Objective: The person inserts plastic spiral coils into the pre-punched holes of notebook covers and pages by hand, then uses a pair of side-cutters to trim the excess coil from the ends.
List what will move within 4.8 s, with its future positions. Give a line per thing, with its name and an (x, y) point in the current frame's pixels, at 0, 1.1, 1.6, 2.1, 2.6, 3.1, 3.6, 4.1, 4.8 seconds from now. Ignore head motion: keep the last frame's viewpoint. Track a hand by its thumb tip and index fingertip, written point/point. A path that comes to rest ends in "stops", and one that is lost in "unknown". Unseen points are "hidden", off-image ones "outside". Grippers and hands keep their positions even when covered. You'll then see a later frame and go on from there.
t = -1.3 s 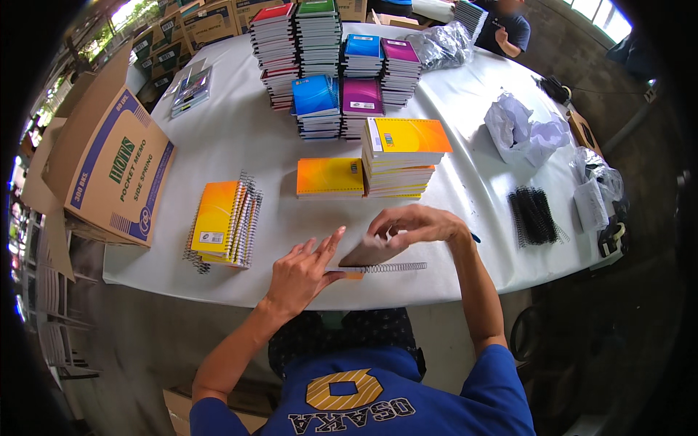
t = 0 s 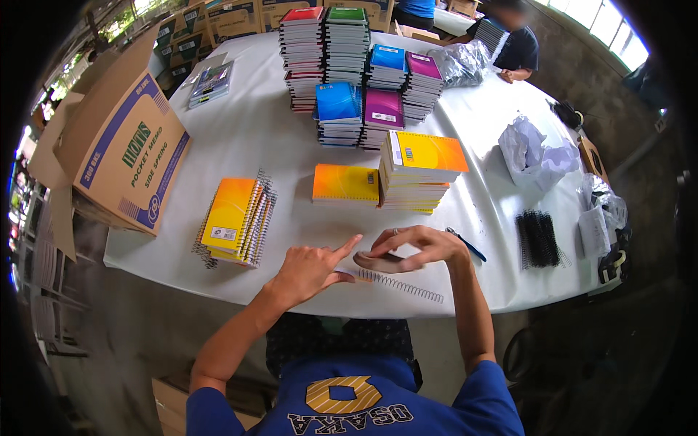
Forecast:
orange-yellow notebook: (349, 272) (355, 265) (341, 267) (348, 267) (334, 237) (338, 236) (265, 188) (233, 198) (232, 205)
brown rubber pad: (382, 262) (380, 246) (359, 256) (388, 225) (387, 243) stops
blue-handled side-cutters: (467, 244) (467, 244) (467, 244) (467, 244) (467, 247) (364, 278) (434, 241) (455, 241) (455, 241)
black spiral coil: (398, 284) (386, 260) (365, 272) (351, 258) (348, 243) (348, 239) (274, 196) (212, 193) (209, 205)
left hand: (349, 285)/(358, 235) (345, 267)/(323, 212) (344, 270)/(326, 214) (330, 268)/(335, 237) (347, 273)/(337, 235) (338, 266)/(336, 230) (271, 222)/(259, 178) (171, 228)/(197, 169) (255, 207)/(239, 163)
right hand: (398, 271)/(373, 255) (411, 250)/(374, 243) (373, 260)/(355, 250) (387, 242)/(382, 224) (459, 261)/(462, 240) (364, 296)/(350, 277) (431, 248)/(425, 228) (253, 229)/(246, 194) (354, 202)/(346, 185)

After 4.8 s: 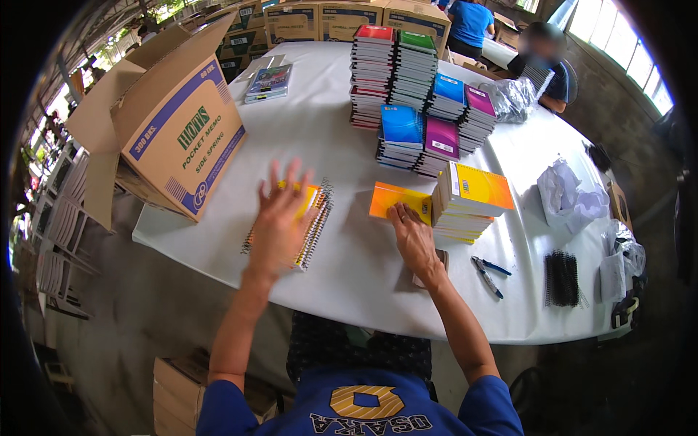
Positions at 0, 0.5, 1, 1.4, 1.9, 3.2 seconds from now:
orange-yellow notebook: (400, 203) (392, 275) (367, 291) (372, 291) (367, 290) (366, 284)
black spiral coil: hidden hidden hidden hidden (547, 255) (427, 293)
left hand: (313, 215)/(307, 170) (367, 286)/(389, 254) (400, 302)/(414, 263) (395, 301)/(410, 271) (391, 299)/(405, 268) (395, 296)/(410, 264)
right hand: (401, 225)/(396, 207) (420, 279)/(429, 255) (395, 306)/(392, 290) (541, 262)/(549, 261) (542, 255)/(540, 246) (413, 296)/(414, 281)

